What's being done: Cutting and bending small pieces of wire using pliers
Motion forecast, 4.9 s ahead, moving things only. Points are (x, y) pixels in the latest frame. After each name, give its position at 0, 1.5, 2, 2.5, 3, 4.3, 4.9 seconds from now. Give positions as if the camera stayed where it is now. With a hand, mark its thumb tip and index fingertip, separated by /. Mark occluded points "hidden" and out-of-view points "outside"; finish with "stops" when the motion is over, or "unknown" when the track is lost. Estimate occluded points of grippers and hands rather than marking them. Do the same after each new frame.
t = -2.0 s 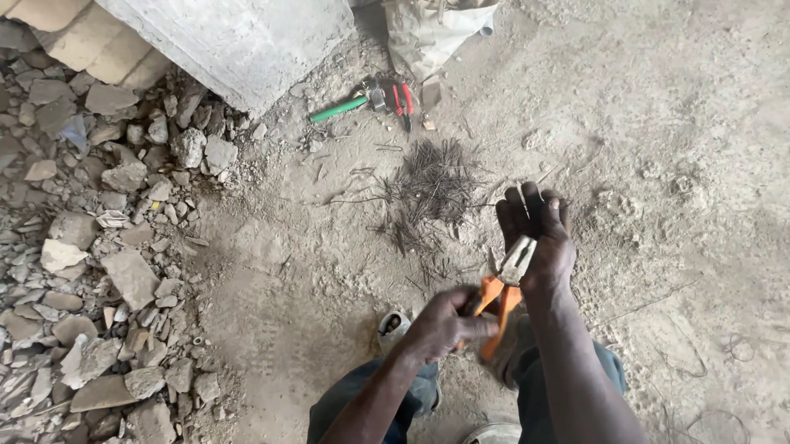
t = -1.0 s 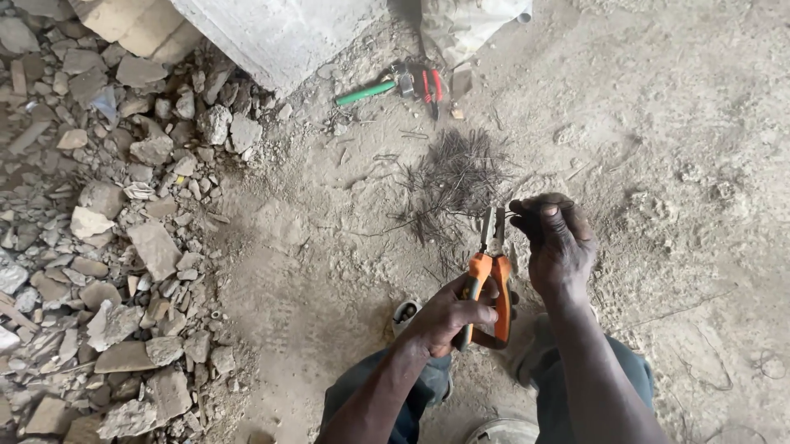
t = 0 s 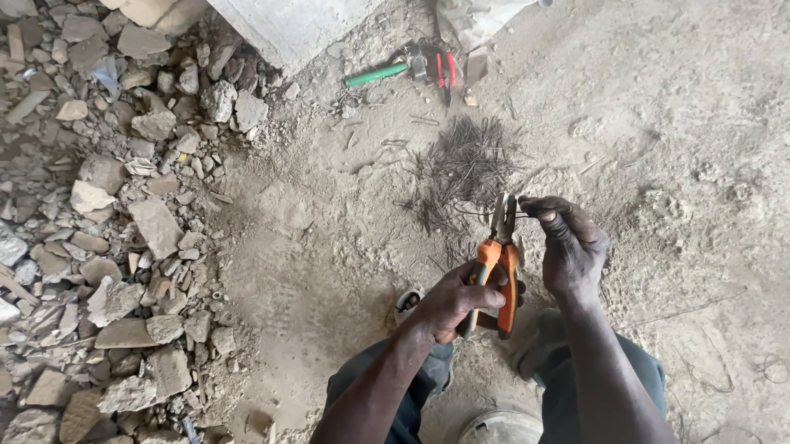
orange-handled pliers: (496, 261) (493, 261) (490, 264) (457, 233) hidden (417, 267) (499, 278)
long thin dark wire: (438, 205) (434, 218) (439, 217) (394, 209) hidden (383, 262) hidden
left hand: (504, 299)/(504, 278) (511, 297)/(509, 292) (505, 286)/(506, 293) (484, 250)/(483, 253) (229, 230)/(234, 228) (425, 304)/(421, 279) (512, 321)/(494, 292)
right hand: (548, 210)/(537, 208) (593, 219)/(542, 190) (546, 205)/(473, 202) (491, 189)/(474, 196) (218, 140)/(227, 146) (458, 206)/(443, 193) (531, 213)/(531, 213)

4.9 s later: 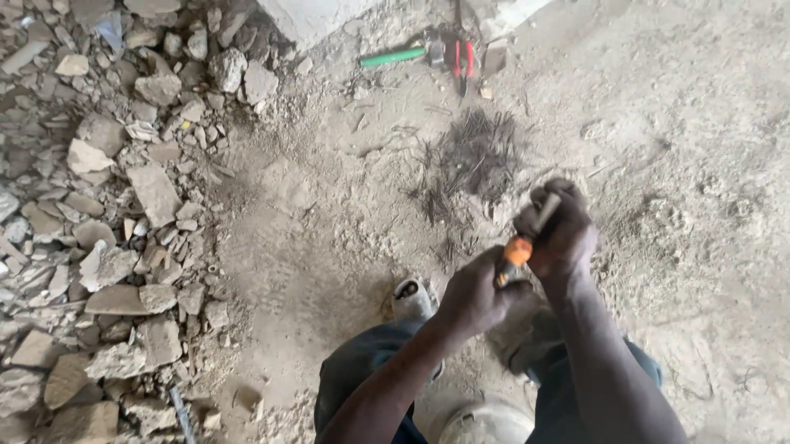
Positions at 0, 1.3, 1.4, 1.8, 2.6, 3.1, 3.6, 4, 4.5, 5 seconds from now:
orange-handled pliers: (517, 252) (521, 287) (524, 287) (523, 290) (522, 284) (524, 290) (542, 284) (542, 296) (543, 310) (518, 314)
long thin dark wire: hidden (398, 270) (400, 267) (405, 263) (408, 266) (412, 263) (409, 240) (391, 241) (382, 241) (390, 247)
left hand: (527, 291)/(511, 266) (466, 250)/(474, 245) (463, 250)/(470, 244) (465, 254)/(477, 239) (462, 255)/(480, 226) (462, 254)/(484, 228) (456, 239)/(465, 228) (455, 235)/(461, 228) (447, 232)/(448, 225) (459, 228)/(462, 222)
right hand: (553, 192)/(553, 191) (500, 227)/(492, 227) (499, 225)/(491, 226) (500, 221)/(492, 237) (520, 213)/(505, 226) (509, 220)/(501, 227) (525, 215)/(517, 221) (507, 227)/(506, 215) (487, 254)/(482, 250) (469, 263)/(462, 266)

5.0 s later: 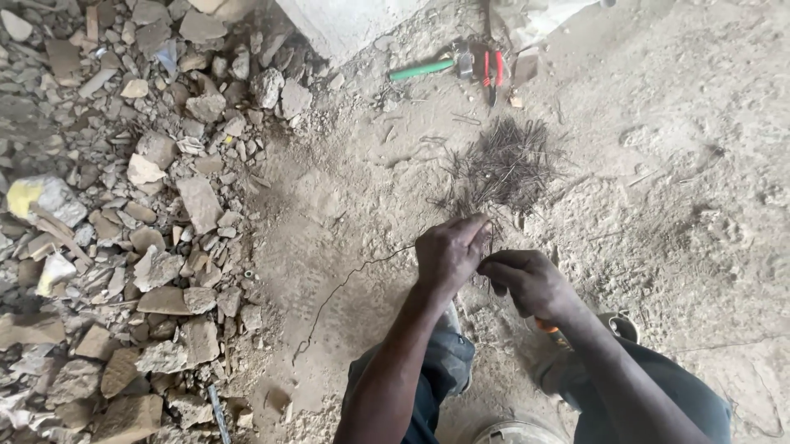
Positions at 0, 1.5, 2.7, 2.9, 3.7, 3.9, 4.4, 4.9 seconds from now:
orange-handled pliers: (543, 321) (559, 282) (536, 268) (536, 266) (561, 289) (543, 288) stops
long thin dark wire: (412, 245) (440, 271) (433, 301) (432, 300) (441, 276) (447, 275) (464, 274) (453, 267)
left hand: (483, 229)/(487, 223) (498, 246)/(516, 230) (521, 258)/(531, 257) (526, 252)/(534, 262) (504, 252)/(510, 254) (507, 247)/(514, 254) (506, 255)/(509, 265) (494, 246)/(483, 262)
right hand: (493, 265)/(485, 268) (549, 209)/(535, 228) (598, 195)/(553, 210) (608, 195)/(558, 207) (554, 211)/(543, 238) (556, 207)/(538, 231) (558, 210)/(538, 231) (526, 224)/(522, 243)

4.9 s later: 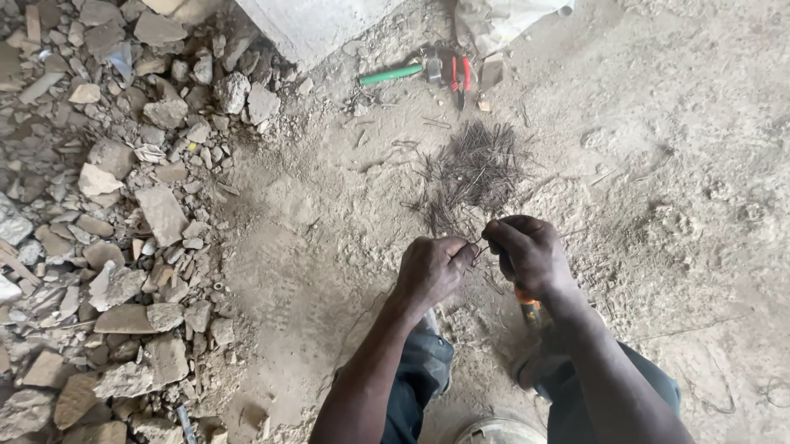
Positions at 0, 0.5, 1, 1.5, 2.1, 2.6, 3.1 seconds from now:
orange-handled pliers: (522, 290) (522, 277) (515, 266) (497, 249) (493, 246) (498, 257) (498, 259)
long thin dark wire: (432, 274) (512, 215) (523, 191) (507, 214) (504, 216) (506, 223) (500, 225)
left hand: (471, 251)/(462, 267) (531, 322)/(513, 276) (508, 311)/(509, 303) (494, 291)/(491, 280) (496, 283)/(492, 273) (518, 295)/(513, 285) (522, 284)/(512, 284)
right hand: (500, 228)/(497, 247) (562, 199)/(546, 210) (576, 190)/(559, 190) (534, 207)/(526, 207) (519, 220)/(514, 217) (527, 222)/(518, 221) (521, 230)/(513, 228)

